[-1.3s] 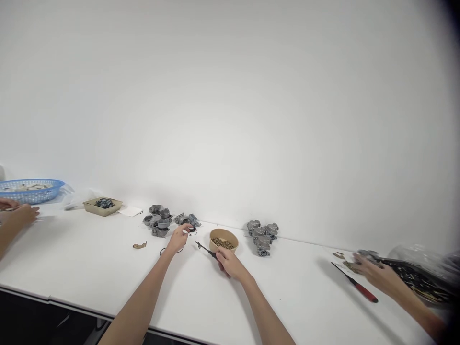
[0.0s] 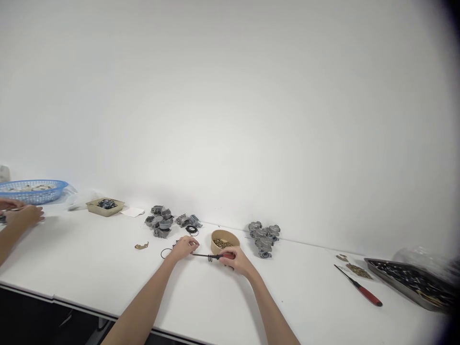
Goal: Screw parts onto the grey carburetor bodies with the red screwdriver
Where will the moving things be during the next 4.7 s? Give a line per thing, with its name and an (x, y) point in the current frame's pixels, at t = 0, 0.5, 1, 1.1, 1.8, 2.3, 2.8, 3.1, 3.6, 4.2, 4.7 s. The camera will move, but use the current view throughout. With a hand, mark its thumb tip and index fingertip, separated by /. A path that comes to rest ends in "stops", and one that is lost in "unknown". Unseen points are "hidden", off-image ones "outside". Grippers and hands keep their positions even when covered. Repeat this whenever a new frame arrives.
small black rings: (210, 258) (212, 258) (210, 258) (210, 256) (201, 251) (199, 253) (201, 253) (201, 252) (200, 252) (200, 251) (199, 247)
left hand: (200, 245)/(199, 247) (209, 252)/(210, 249) (213, 264)/(215, 255) (212, 262)/(215, 256) (202, 255)/(205, 251) (200, 256)/(202, 251) (199, 256)/(203, 251) (199, 255)/(202, 251) (199, 254)/(202, 251) (202, 243)/(202, 246) (200, 246)/(203, 242)

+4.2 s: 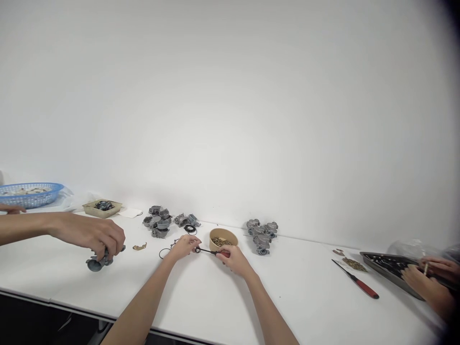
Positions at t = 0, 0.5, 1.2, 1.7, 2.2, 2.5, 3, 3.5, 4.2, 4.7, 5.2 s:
left hand: (200, 242)/(201, 245) (199, 245)/(201, 241) (196, 250)/(200, 245) (196, 250)/(199, 244) (195, 251)/(200, 243) (196, 252)/(201, 243) (197, 252)/(199, 245) (198, 254)/(197, 248) (201, 253)/(196, 249) stops

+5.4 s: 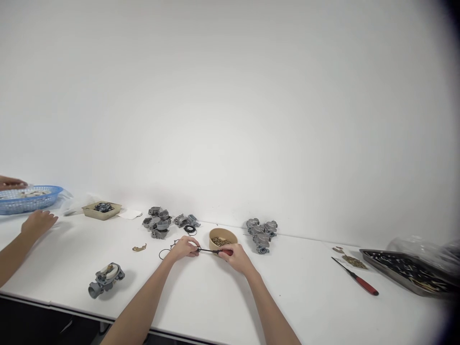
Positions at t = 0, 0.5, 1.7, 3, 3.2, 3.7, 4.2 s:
red-handled screwdriver: (216, 251) (215, 250) (214, 247) (211, 256) (210, 257) (213, 258) (211, 267)
small black rings: (198, 249) (197, 247) (200, 243) (187, 245) stops
grey carburetor body with white float: (106, 280) (106, 280) (106, 280) (113, 275) (115, 273) (198, 263) (206, 261)
left hand: (202, 248)/(200, 248) (202, 245)/(201, 246) (188, 245)/(196, 233) (122, 273)/(118, 257) (120, 274)/(122, 262) (196, 272)/(206, 257) (200, 269)/(211, 246)
right hand: (222, 252)/(218, 255) (220, 252)/(216, 253) (217, 250)/(214, 247) (215, 257)/(215, 260) (216, 261)/(215, 261) (216, 262)/(215, 260) (220, 245)/(214, 247)

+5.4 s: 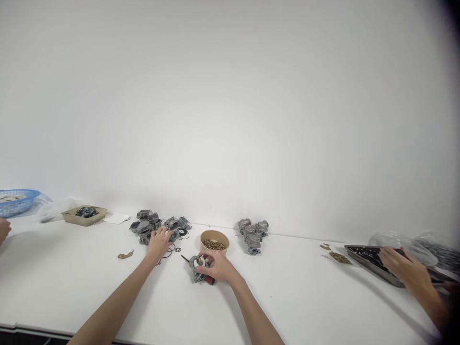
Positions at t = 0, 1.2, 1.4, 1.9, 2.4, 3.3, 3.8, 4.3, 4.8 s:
grey carburetor body with white float: (201, 268) (195, 270) (198, 269) (200, 271) (198, 271) (193, 275) stops
grey carburetor bowl cover: (160, 233) (209, 242) (208, 246) (200, 262) (199, 263) (195, 266) stops
small brass screw: hidden hidden hidden hidden hidden hidden (210, 238) (195, 245) (196, 247)
left hand: (169, 240)/(172, 234) (193, 279)/(198, 250) (197, 282)/(197, 259) (200, 281)/(198, 254) (199, 281)/(199, 257) (190, 288)/(198, 256) (185, 290)/(196, 246) (193, 250)/(196, 244) (193, 249)/(194, 247)
right hand: (198, 270)/(199, 261) (210, 246)/(209, 233) (206, 257)/(204, 240) (202, 264)/(200, 256) (216, 248)/(212, 245) (216, 247)/(209, 248) (213, 239)/(209, 238) (193, 244)/(191, 243) (196, 245)/(197, 244)

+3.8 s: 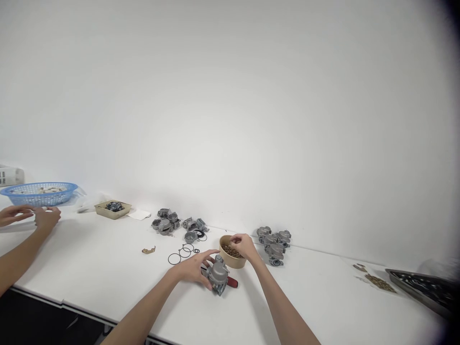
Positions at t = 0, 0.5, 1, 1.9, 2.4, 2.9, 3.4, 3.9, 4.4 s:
small brass screw: hidden (216, 248) (217, 251) (214, 251) (214, 266) (211, 269) (212, 267) hidden hidden
small brass screw: (231, 242) (219, 248) (220, 250) (230, 264) (228, 269) (229, 271) (230, 276) hidden hidden
left hand: (209, 293)/(218, 249) (217, 253)/(219, 247) (217, 252)/(218, 250) (212, 249)/(211, 248) (215, 267)/(216, 265) (212, 270)/(214, 269) (212, 266)/(213, 267) (219, 281)/(220, 256) (223, 291)/(225, 266)
right hand: (234, 244)/(229, 242) (217, 247)/(214, 245) (220, 249)/(220, 247) (232, 266)/(230, 264) (230, 270)/(229, 269) (231, 274)/(228, 272) (232, 279)/(230, 278) (235, 269)/(235, 270) (236, 271)/(234, 265)

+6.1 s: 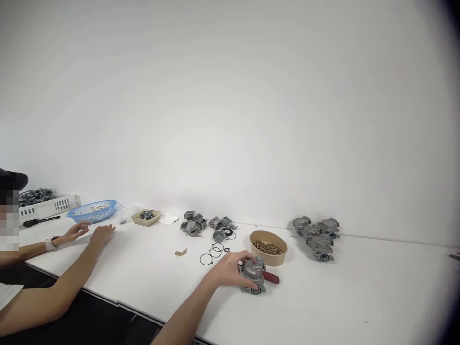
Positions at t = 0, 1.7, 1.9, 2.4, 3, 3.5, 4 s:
red-handled screwdriver: (261, 274) (260, 275) (260, 272) (275, 245) (261, 247) (257, 252) (257, 247)
left hand: (259, 293)/(258, 263) (253, 288)/(253, 262) stops

